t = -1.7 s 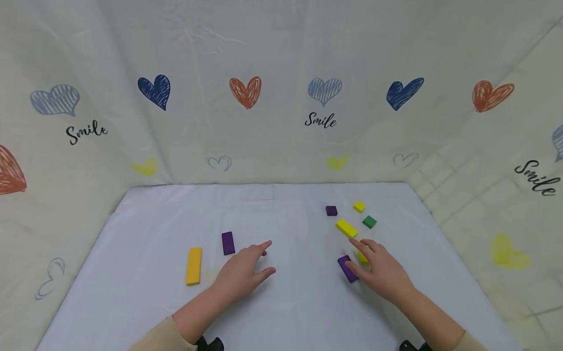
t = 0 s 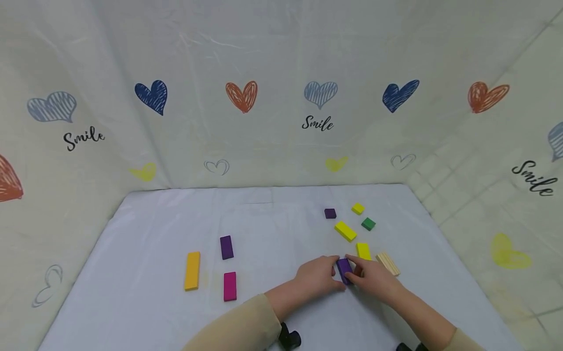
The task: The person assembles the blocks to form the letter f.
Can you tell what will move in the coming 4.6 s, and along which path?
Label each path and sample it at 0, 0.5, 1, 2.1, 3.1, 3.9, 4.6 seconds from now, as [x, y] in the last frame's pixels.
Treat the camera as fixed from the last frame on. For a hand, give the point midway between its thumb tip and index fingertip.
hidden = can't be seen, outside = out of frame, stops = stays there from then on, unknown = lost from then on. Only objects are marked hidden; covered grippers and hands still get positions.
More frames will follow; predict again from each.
purple rectangular block: [346, 271] [344, 271] [341, 271] [296, 273] [285, 281] stops
left hand: [351, 275] [352, 274] [348, 273] [302, 275] [291, 284] [286, 279] [243, 245]
right hand: [353, 268] [352, 268] [350, 267] [306, 272] [295, 282] stops

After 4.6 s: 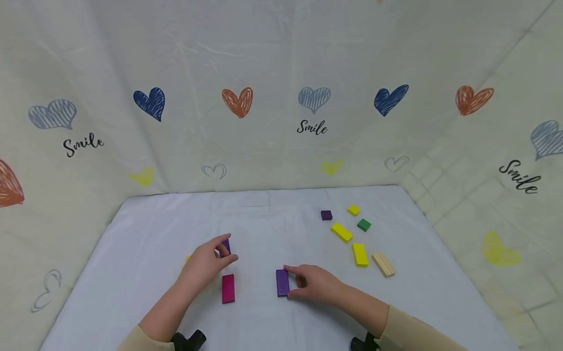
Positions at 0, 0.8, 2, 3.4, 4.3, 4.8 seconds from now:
dark purple rectangular block: [225, 249] [225, 250] [226, 249] [265, 244] [280, 255] [280, 257]
left hand: [240, 247] [233, 248] [232, 245] [273, 238] [288, 250] [288, 253]

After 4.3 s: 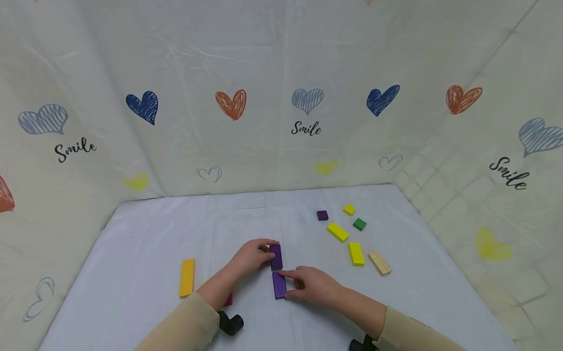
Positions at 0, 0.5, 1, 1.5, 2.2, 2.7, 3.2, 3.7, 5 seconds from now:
left hand: [284, 251] [285, 254] [285, 255] [285, 257] [284, 257] [285, 256] [276, 245] [240, 244] [195, 268]
right hand: [288, 287] [288, 287] [288, 287] [289, 289] [288, 273] [287, 273] [287, 274] [287, 278] unknown

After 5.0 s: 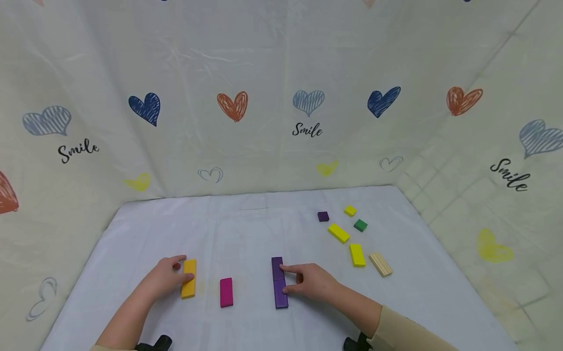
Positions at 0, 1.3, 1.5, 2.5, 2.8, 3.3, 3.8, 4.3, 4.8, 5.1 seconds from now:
long orange block: [189, 278] [191, 274] [191, 267] [238, 242] [254, 237] [271, 238] [276, 241] stops
left hand: [196, 268] [195, 262] [195, 255] [242, 229] [258, 226] [276, 227] [281, 231] stops

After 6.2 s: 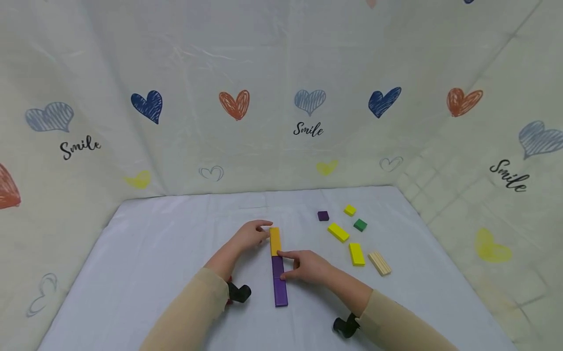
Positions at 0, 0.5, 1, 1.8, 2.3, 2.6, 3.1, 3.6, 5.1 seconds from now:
magenta rectangular block: [231, 289] [231, 289] [231, 289] [229, 285] [233, 284] [234, 284] [233, 284] [234, 266] [257, 231]
left hand: [279, 231] [262, 240] [238, 265] [236, 286] [237, 289] [238, 290] [239, 288] [241, 271] [263, 233]

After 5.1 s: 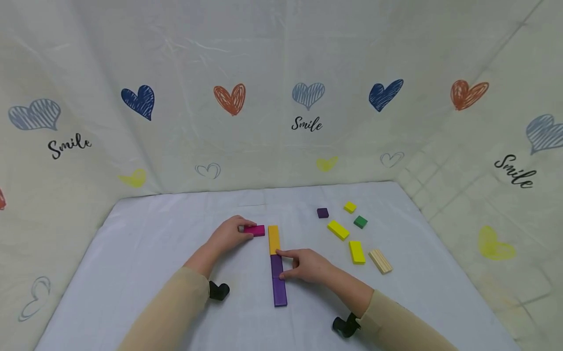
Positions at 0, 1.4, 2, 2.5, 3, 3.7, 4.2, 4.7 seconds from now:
right hand: [285, 266] [284, 266] [284, 265] [288, 262] [326, 252] [383, 251] [385, 258] [388, 258]

